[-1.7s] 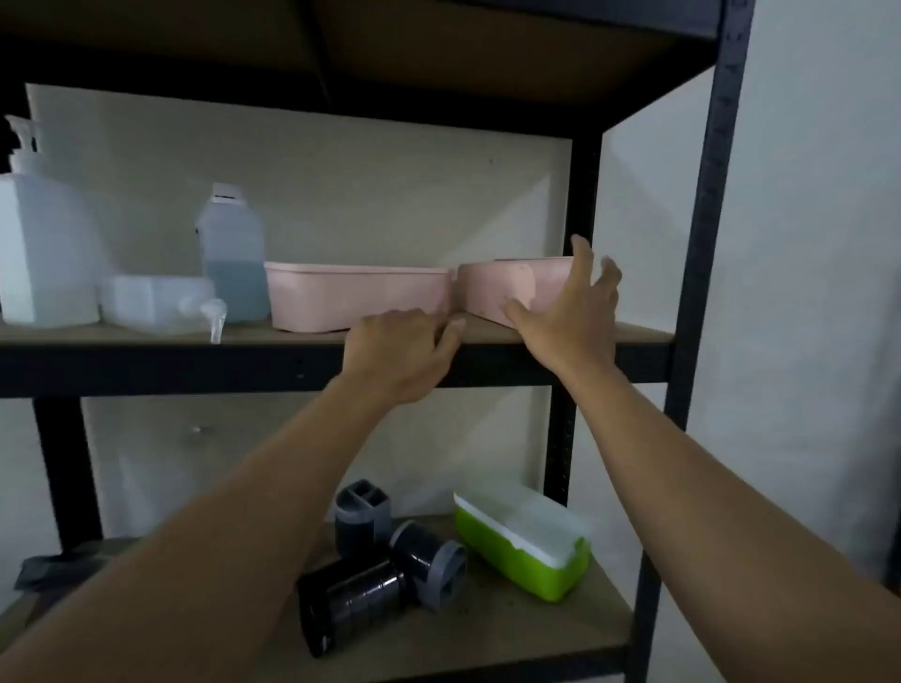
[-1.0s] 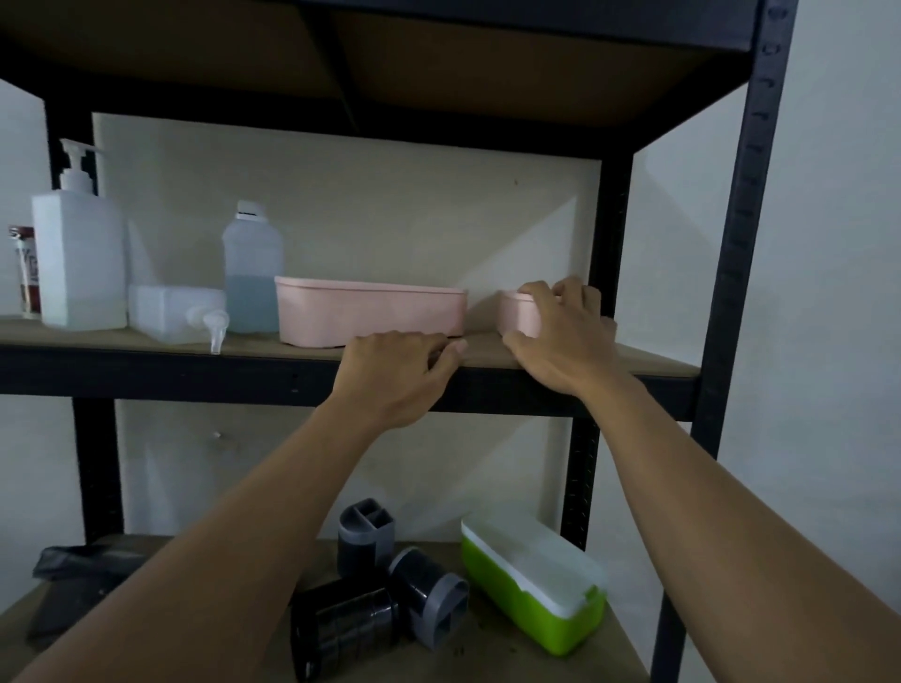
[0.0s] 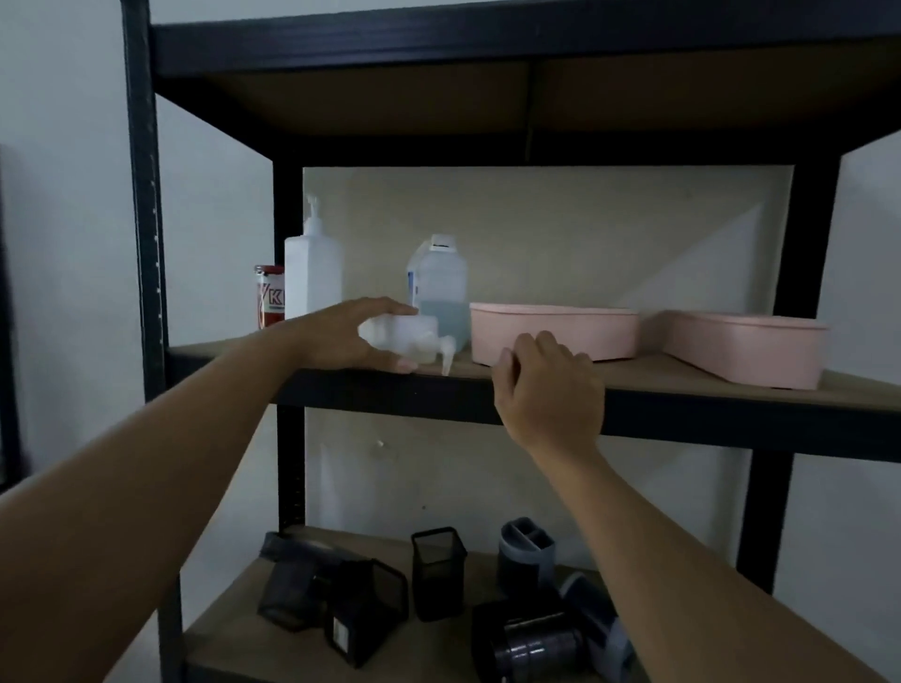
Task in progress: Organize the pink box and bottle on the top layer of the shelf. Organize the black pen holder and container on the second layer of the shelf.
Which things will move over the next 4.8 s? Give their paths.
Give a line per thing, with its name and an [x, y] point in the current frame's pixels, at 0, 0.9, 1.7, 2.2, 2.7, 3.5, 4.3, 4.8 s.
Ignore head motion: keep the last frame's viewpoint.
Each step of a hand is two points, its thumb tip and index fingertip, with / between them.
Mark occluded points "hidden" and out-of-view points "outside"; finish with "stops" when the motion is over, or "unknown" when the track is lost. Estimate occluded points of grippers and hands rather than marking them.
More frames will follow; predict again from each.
translucent pump bottle: [400, 337] [384, 312] [378, 294] [369, 297] [369, 297] hidden hidden hidden
black cylindrical pen holder: [528, 642] [528, 642] [528, 642] [528, 642] [528, 642] [497, 607] stops
left hand: [414, 368]/[417, 315] [400, 351]/[400, 289] [390, 294]/[358, 240] [401, 387]/[392, 361] outside/[458, 620] outside/[449, 644] outside/[459, 651] [650, 648]/[593, 587]
right hand: [515, 351]/[524, 376] [521, 353]/[527, 374] [523, 352]/[530, 373] [522, 458]/[519, 406] outside/[527, 601] [494, 626]/[526, 620] [599, 681]/[626, 637] outside

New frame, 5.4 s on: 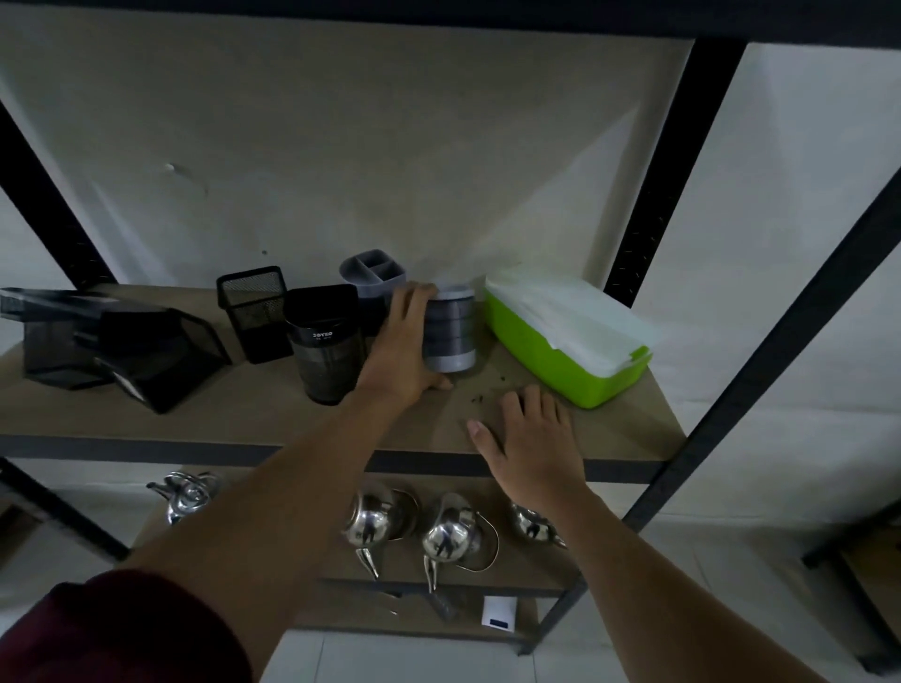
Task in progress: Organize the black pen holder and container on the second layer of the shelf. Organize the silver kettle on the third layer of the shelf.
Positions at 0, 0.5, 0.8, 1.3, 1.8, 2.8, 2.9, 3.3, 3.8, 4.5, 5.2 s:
black mesh pen cup: [169, 359] [169, 359] [169, 359] [169, 359] [160, 359] [160, 334] [167, 331] [159, 334] [159, 334] hidden hidden
black mesh desk organizer: [68, 337] [68, 337] [68, 337] [68, 337] [68, 337] [85, 327] [88, 326] [74, 323] [74, 323] hidden hidden
left hand: [459, 391]/[434, 294] [455, 383]/[439, 304] [361, 446]/[357, 418] [136, 465]/[150, 439] [70, 396]/[12, 367] [96, 308]/[57, 273] [98, 310]/[56, 271] [78, 356]/[15, 320] [111, 508]/[93, 467] [274, 568]/[286, 549] [280, 522]/[280, 518]
right hand: [478, 420]/[507, 418] [478, 419]/[510, 412] [440, 432]/[438, 401] [253, 445]/[266, 432] [85, 335]/[193, 374] [134, 378]/[186, 322] [140, 372]/[198, 320] [155, 413]/[186, 376] [261, 555]/[251, 518] [324, 582]/[325, 568] [322, 578]/[324, 577]

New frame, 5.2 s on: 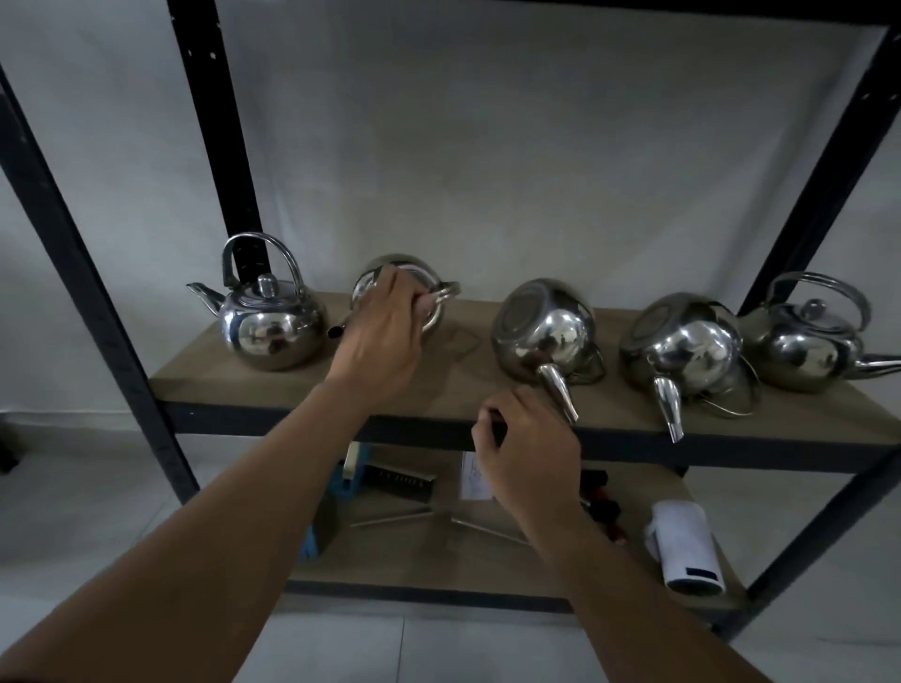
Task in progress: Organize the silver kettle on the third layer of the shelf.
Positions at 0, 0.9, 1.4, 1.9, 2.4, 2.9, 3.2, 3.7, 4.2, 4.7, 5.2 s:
silver kettle: [545, 331] [542, 330] [535, 324] [528, 315] stops
silver kettle: [683, 346] [683, 346] [683, 346] [683, 346] [683, 346] [683, 346] [683, 346] [686, 328] [642, 328] [656, 341] [649, 336]
left hand: [428, 294]/[419, 304] [445, 310]/[426, 241] [469, 359]/[455, 334] [449, 343]/[442, 328] [453, 366]/[448, 351] [477, 373]/[455, 346] [688, 351]/[679, 283] [740, 376]/[712, 299] [679, 290]/[613, 304] [677, 293]/[688, 295] [673, 320]/[655, 287]
right hand: [488, 414]/[486, 418] [585, 359]/[610, 362] [508, 312]/[544, 337] [497, 363]/[552, 286] [518, 334]/[525, 282] [626, 363]/[640, 335] [765, 419]/[775, 418] [763, 412]/[759, 411] [751, 417]/[751, 415] [744, 415]/[746, 404] [749, 422]/[753, 415]

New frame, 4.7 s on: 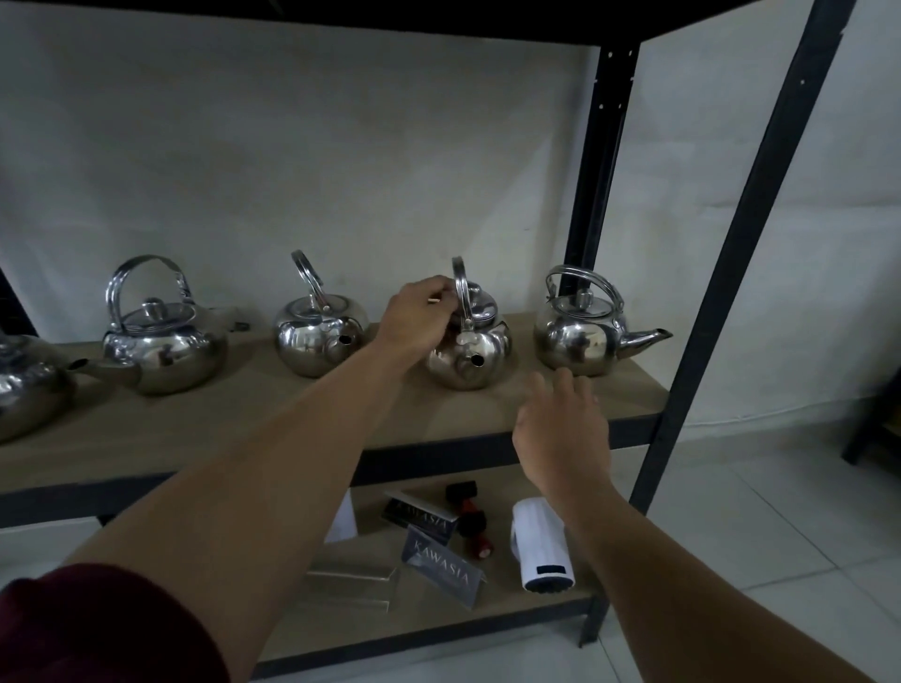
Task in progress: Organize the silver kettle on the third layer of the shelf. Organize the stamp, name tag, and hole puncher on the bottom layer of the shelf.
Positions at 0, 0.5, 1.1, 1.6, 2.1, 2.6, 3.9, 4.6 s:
white cylindrical appliance with black end: [541, 544] [541, 544] [541, 544] [541, 544] [532, 534] [535, 526] [519, 557] [522, 518]
left hand: [454, 296]/[467, 296] [456, 323]/[445, 292] [434, 419]/[421, 395] [412, 566]/[415, 533] [436, 577]/[442, 534] [482, 554]/[477, 524] [495, 502]/[498, 517] [449, 583]/[458, 553]
right hand: [530, 407]/[534, 395] [534, 413]/[537, 405] [530, 439]/[545, 419] [519, 587]/[526, 541] [514, 573]/[544, 520] [522, 555]/[557, 515] [544, 576]/[537, 539] [503, 492]/[525, 457]

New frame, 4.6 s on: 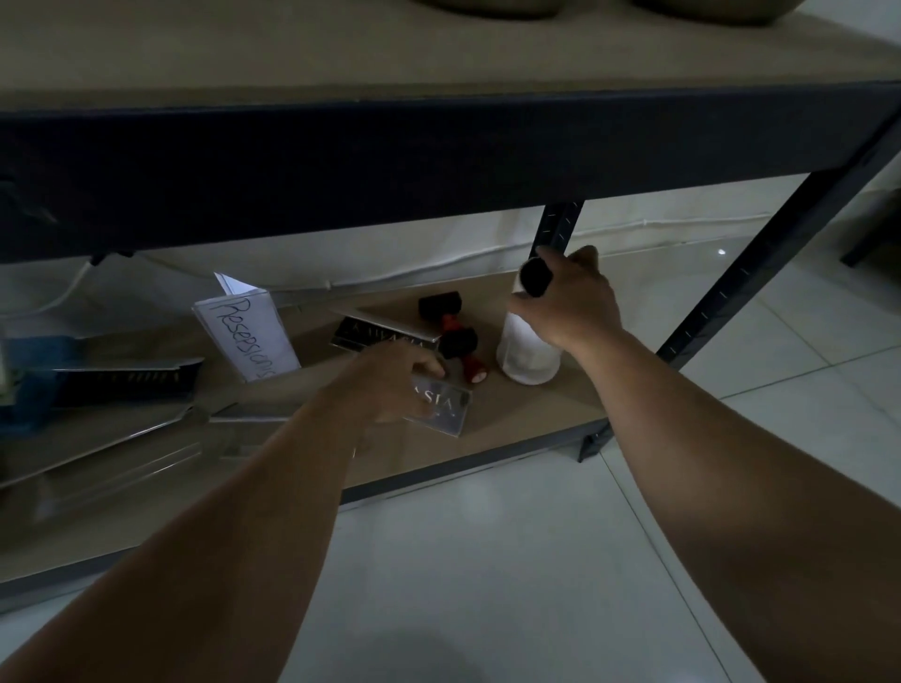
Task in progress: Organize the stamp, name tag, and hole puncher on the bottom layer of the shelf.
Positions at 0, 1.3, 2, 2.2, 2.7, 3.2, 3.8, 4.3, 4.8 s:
white cylindrical appliance with black end: [535, 331] [559, 317] stops
red-handled rubber stamp: [442, 308] [455, 305] [443, 289] stops
red-handled rubber stamp: [463, 352] [461, 342] [455, 335] [455, 327] stops
KAWASIA name plate: [435, 403] [435, 403] [435, 403] [435, 403] [389, 391] [393, 394] [391, 395] [406, 393] [406, 393]
name plate with bold RESEPSIONIS label: [383, 337] [383, 337] [383, 337] [383, 337] [368, 354] [387, 318] stops
folded paper Resepsionis sign: [246, 331] [246, 331] [246, 331] [246, 331] [246, 331] [246, 331] [246, 331] [246, 331] [269, 325]
YOEZARSIF name plate: [253, 428] [253, 428] [253, 428] [253, 428] [253, 428] [253, 428] [253, 428] [239, 451] [246, 445]
left hand: [434, 418]/[444, 381] [438, 302]/[440, 296] [412, 302]/[412, 304] unknown
right hand: [511, 297]/[540, 248] [476, 344]/[466, 325] [454, 333]/[459, 293] [436, 349]/[437, 344] [437, 400]/[431, 369] [435, 401]/[429, 369] [429, 412]/[425, 355] [303, 440]/[307, 409] [307, 432]/[309, 423]

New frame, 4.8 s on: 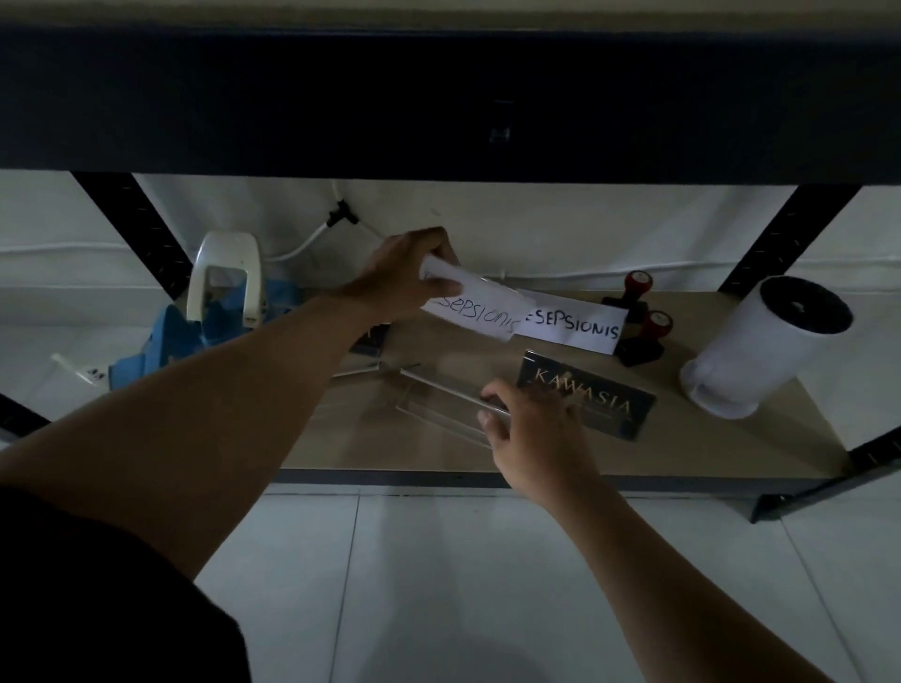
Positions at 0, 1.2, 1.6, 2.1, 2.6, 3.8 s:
folded paper Resepsionis sign: [473, 300] [439, 330] stops
ALEXANDER name plate: [352, 383] [352, 383] [352, 383] [352, 383] [274, 432] [292, 407]
left hand: [460, 291]/[445, 275] [334, 413]/[339, 401] [329, 458]/[334, 435] [279, 363]/[277, 344] [316, 391]/[323, 374] [306, 415]/[306, 360]
right hand: [485, 409]/[486, 400] [505, 432]/[500, 396] [479, 416]/[494, 373] [422, 450]/[397, 428] [406, 473]/[388, 458] [418, 480]/[388, 451]

